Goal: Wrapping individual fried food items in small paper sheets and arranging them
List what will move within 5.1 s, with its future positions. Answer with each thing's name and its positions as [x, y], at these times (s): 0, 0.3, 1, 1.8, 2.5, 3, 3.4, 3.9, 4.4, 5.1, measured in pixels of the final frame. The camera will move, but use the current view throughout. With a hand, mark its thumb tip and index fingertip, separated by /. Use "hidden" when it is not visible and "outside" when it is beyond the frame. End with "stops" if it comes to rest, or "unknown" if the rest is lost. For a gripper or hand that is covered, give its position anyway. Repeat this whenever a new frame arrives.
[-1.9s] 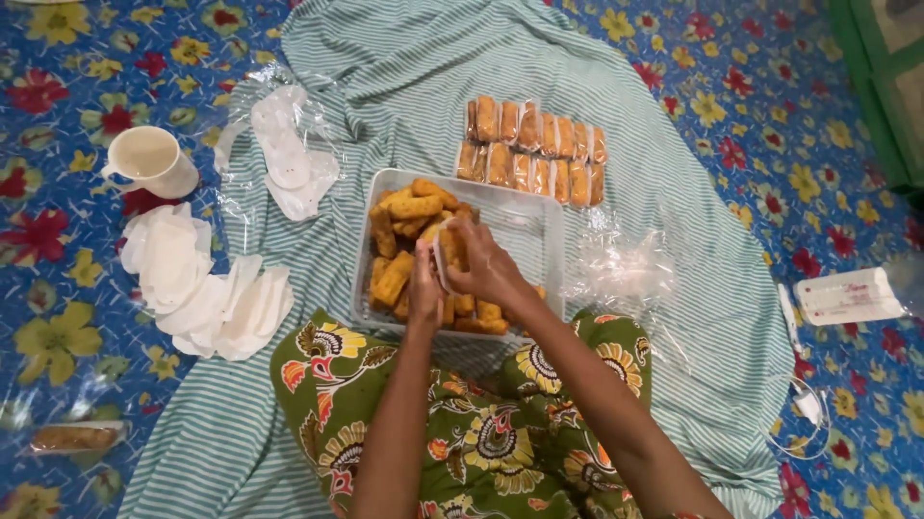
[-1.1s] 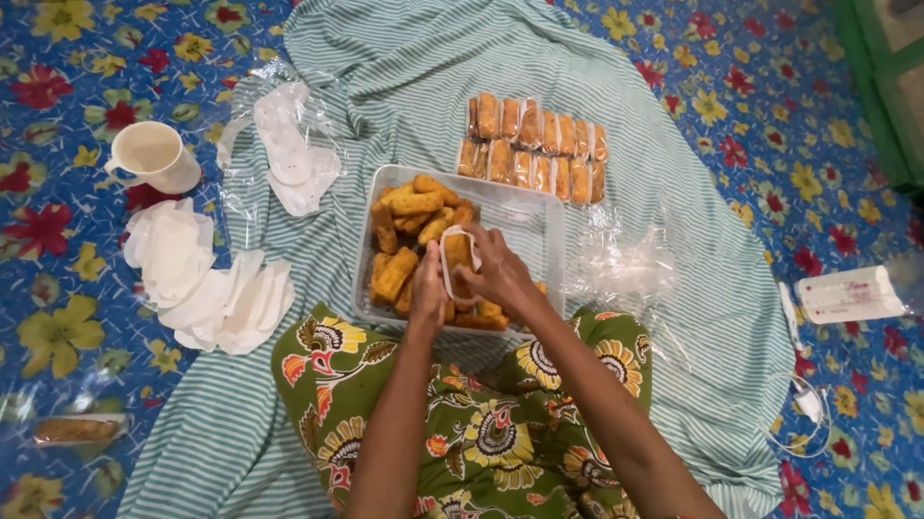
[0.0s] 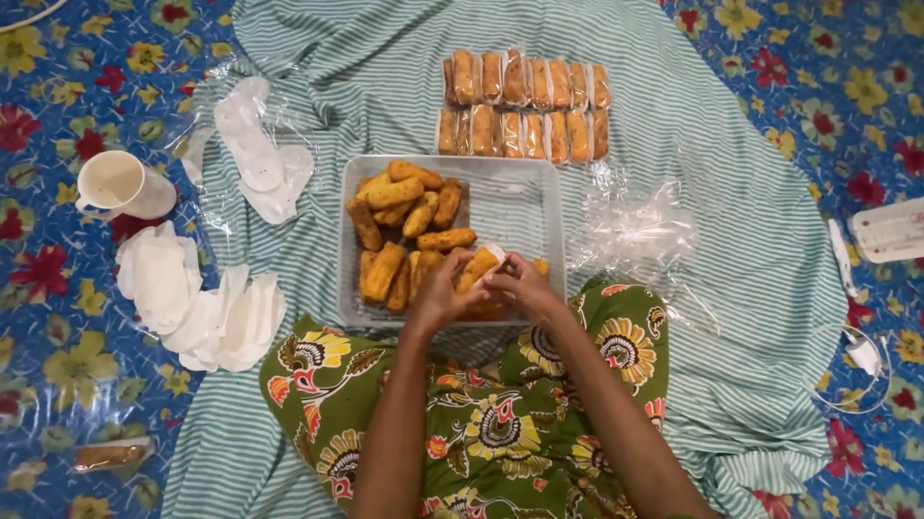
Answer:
golden fried snack stick: [476, 270] [481, 270] [485, 282] [488, 289] [477, 293] stops
small white paper liner: [485, 265] [489, 267] [493, 279] [495, 289] [484, 291] [478, 287] stops
left hand: [487, 298]/[473, 254] [479, 295]/[477, 262] [481, 300]/[478, 274] [475, 300]/[472, 284] [474, 291]/[462, 281] [347, 237]/[337, 226] [239, 220]/[238, 215] [281, 165]/[279, 152] [268, 159]/[271, 158] [279, 151]/[281, 153]
right hand: [484, 280]/[492, 265] [483, 285]/[491, 265] [562, 288]/[558, 269] [580, 284]/[568, 267] [581, 282]/[568, 263] [581, 281]/[567, 263] [587, 278]/[572, 260] [588, 286]/[574, 267] [591, 287]/[576, 268] [595, 290]/[580, 271]

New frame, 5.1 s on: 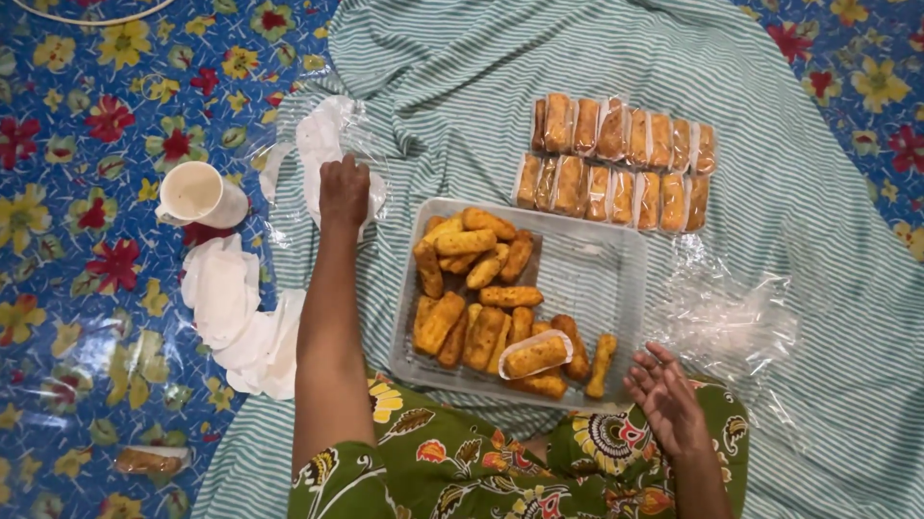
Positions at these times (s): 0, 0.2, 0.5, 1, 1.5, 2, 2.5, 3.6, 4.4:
small clear plastic bag: hidden [344, 161] [344, 161] [546, 293] [564, 345] [562, 346] [564, 381] [562, 374] [580, 354]
left hand: [359, 175]/[361, 176] [351, 178]/[355, 170] [324, 176]/[320, 163] [476, 293]/[476, 280] [505, 320]/[506, 316] [502, 313]/[508, 315] [539, 347]/[537, 329] [535, 335]/[531, 335] [558, 362]/[555, 350]
right hand: [666, 373]/[649, 344] [667, 369]/[649, 341] [655, 360]/[643, 332] [620, 342]/[624, 309] [630, 338]/[632, 337] [610, 359]/[638, 329] [561, 357]/[562, 347] [586, 339]/[589, 337] [656, 304]/[633, 309]

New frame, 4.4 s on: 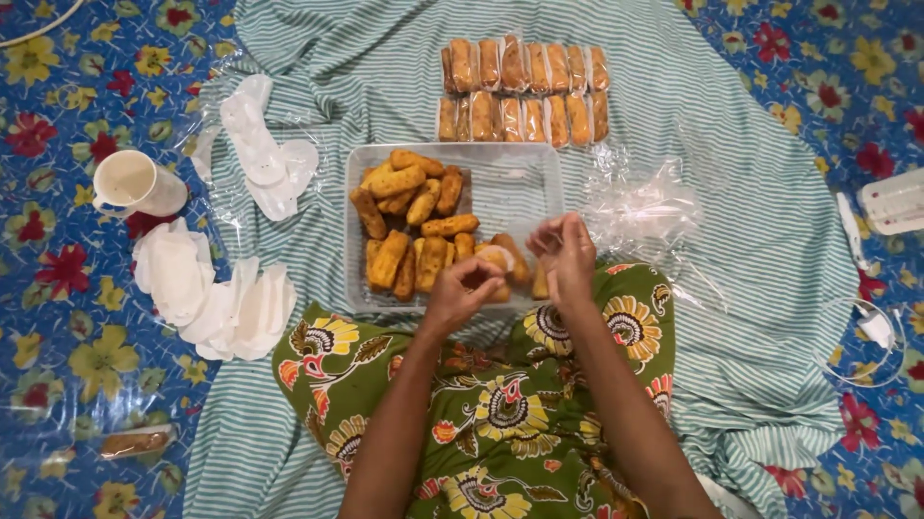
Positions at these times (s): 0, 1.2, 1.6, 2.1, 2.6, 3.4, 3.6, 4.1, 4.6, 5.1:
small clear plastic bag: [520, 274] [545, 256] [519, 265] [514, 261] [513, 254] [521, 246] [534, 237] [555, 255] [552, 257] [579, 263]
left hand: [501, 285]/[497, 275] [496, 265]/[491, 258] [492, 261]/[486, 263] [500, 264]/[488, 271] [498, 268]/[489, 267] [486, 269]/[501, 251] [486, 267]/[493, 245] [522, 290]/[520, 264] [526, 287]/[518, 277] [496, 278]/[483, 244]
right hand: [575, 215]/[558, 225] [568, 238]/[553, 213] [526, 264]/[519, 255] [498, 285]/[513, 263] [509, 275]/[513, 264] [508, 273]/[511, 264] [506, 291]/[511, 298] [558, 243]/[544, 231] [576, 241]/[555, 236] [605, 238]/[583, 232]

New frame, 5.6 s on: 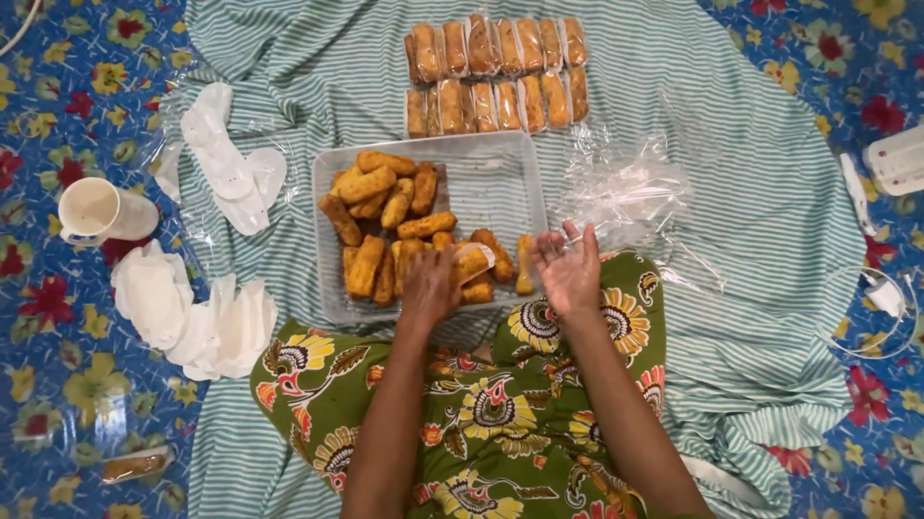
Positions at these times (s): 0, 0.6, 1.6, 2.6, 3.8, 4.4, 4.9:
golden fried snack stick: [466, 264] [471, 263] [476, 284] [493, 276] [512, 258] [497, 250] [493, 244]
small white paper liner: [475, 261] [479, 260] [487, 287] [499, 280] [517, 256] [502, 253] [491, 235]
small clear plastic bag: [563, 249] [564, 249] [561, 246] [532, 249] [524, 249] [510, 244] [505, 238]
left hand: [456, 287]/[450, 248] [462, 279]/[457, 263] [474, 303]/[470, 269] [499, 292]/[486, 268] [500, 294]/[492, 273] [490, 282]/[480, 266] [492, 280]/[479, 266]
right hand: [594, 226]/[569, 224] [595, 224]/[569, 221] [599, 218]/[573, 208] [546, 235]/[521, 220] [524, 244]/[513, 219] [545, 230]/[498, 213] [547, 197]/[526, 173]

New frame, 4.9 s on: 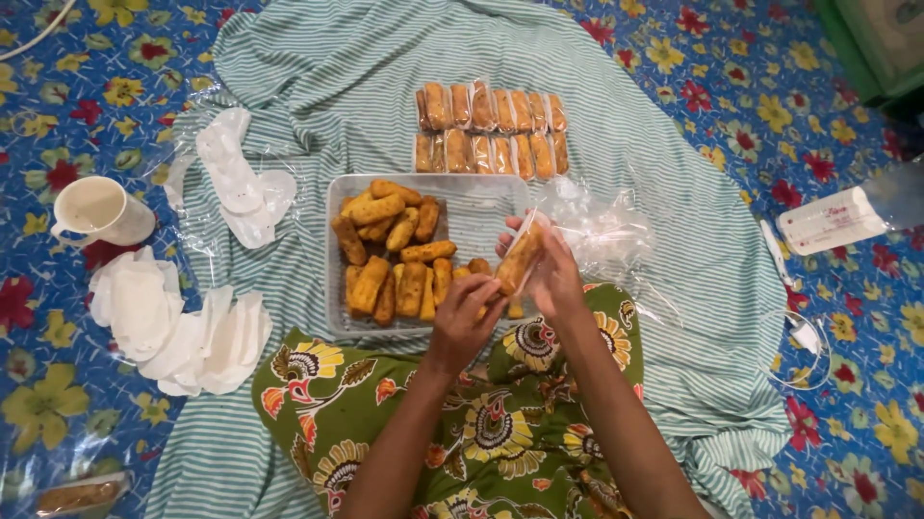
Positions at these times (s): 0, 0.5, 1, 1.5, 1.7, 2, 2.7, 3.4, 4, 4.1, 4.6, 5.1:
golden fried snack stick: [520, 255] [519, 261] [512, 259] [507, 260] [507, 260] [516, 256] [513, 332] [504, 319] stops
small white paper liner: [518, 248] [519, 257] [513, 257] [510, 260] [510, 260] [518, 257] [515, 323] [507, 312] [509, 316] stops
small clear plastic bag: [517, 259] [516, 264] [509, 264] [506, 264] [506, 264] [514, 262] [515, 331] [509, 316] [512, 319] stops
left hand: [506, 294]/[499, 280] [490, 295]/[487, 291] [483, 293]/[480, 287] [480, 291]/[472, 284] [475, 284]/[472, 278] [496, 301]/[488, 297] [503, 320]/[501, 300] [489, 306]/[487, 305] [484, 303]/[479, 310] [484, 304]/[477, 311] [485, 307]/[474, 314] [473, 304]/[483, 297]
right hand: [551, 228]/[531, 209] [522, 243]/[521, 220] [500, 265]/[500, 241] [486, 282]/[487, 262] [484, 287]/[486, 269] [502, 277]/[501, 268] [528, 358]/[514, 346] [530, 325]/[526, 311] [537, 312]/[543, 316] stops

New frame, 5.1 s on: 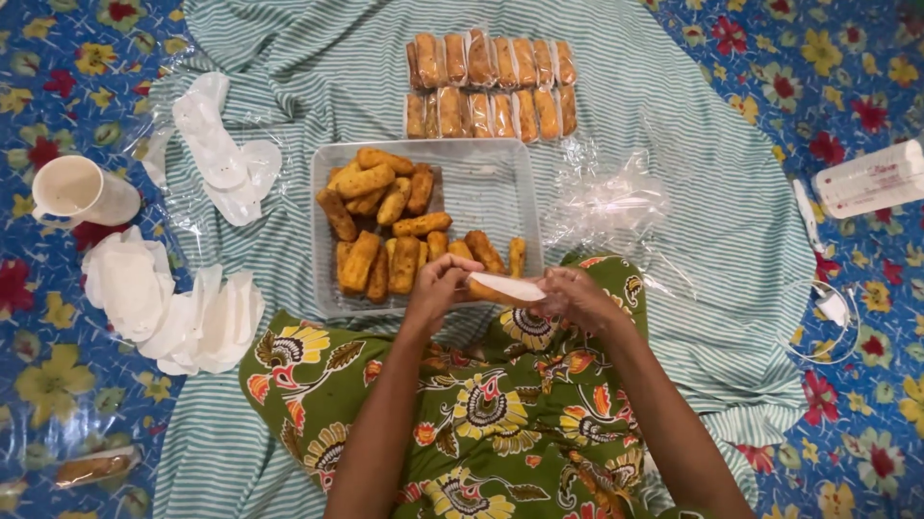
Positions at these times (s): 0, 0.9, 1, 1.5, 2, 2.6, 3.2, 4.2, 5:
golden fried snack stick: [502, 291] [498, 290] [495, 287] [500, 302] [499, 305] [537, 259] [560, 242] [559, 248] [551, 244]
small white paper liner: [508, 285] [506, 282] [504, 279] [509, 294] [509, 302] [529, 256] [555, 240] [555, 247] [547, 241]
small clear plastic bag: [508, 290] [505, 289] [502, 287] [512, 305] [506, 311] [534, 268] [555, 250] [554, 255] [546, 251]
left hand: [468, 270]/[479, 262] [499, 314]/[500, 273] [496, 312]/[495, 268] [497, 323]/[497, 278] [499, 329]/[497, 290] [470, 254]/[462, 255] [463, 251]/[461, 248] [460, 259]/[456, 258] [459, 261]/[464, 254]
right hand: [541, 279]/[550, 285] [546, 273]/[550, 278] [551, 271]/[553, 278] [571, 269]/[567, 260] [504, 341]/[492, 290] [551, 258]/[526, 245] [585, 248]/[560, 228] [580, 261]/[565, 237] [573, 262]/[556, 234]

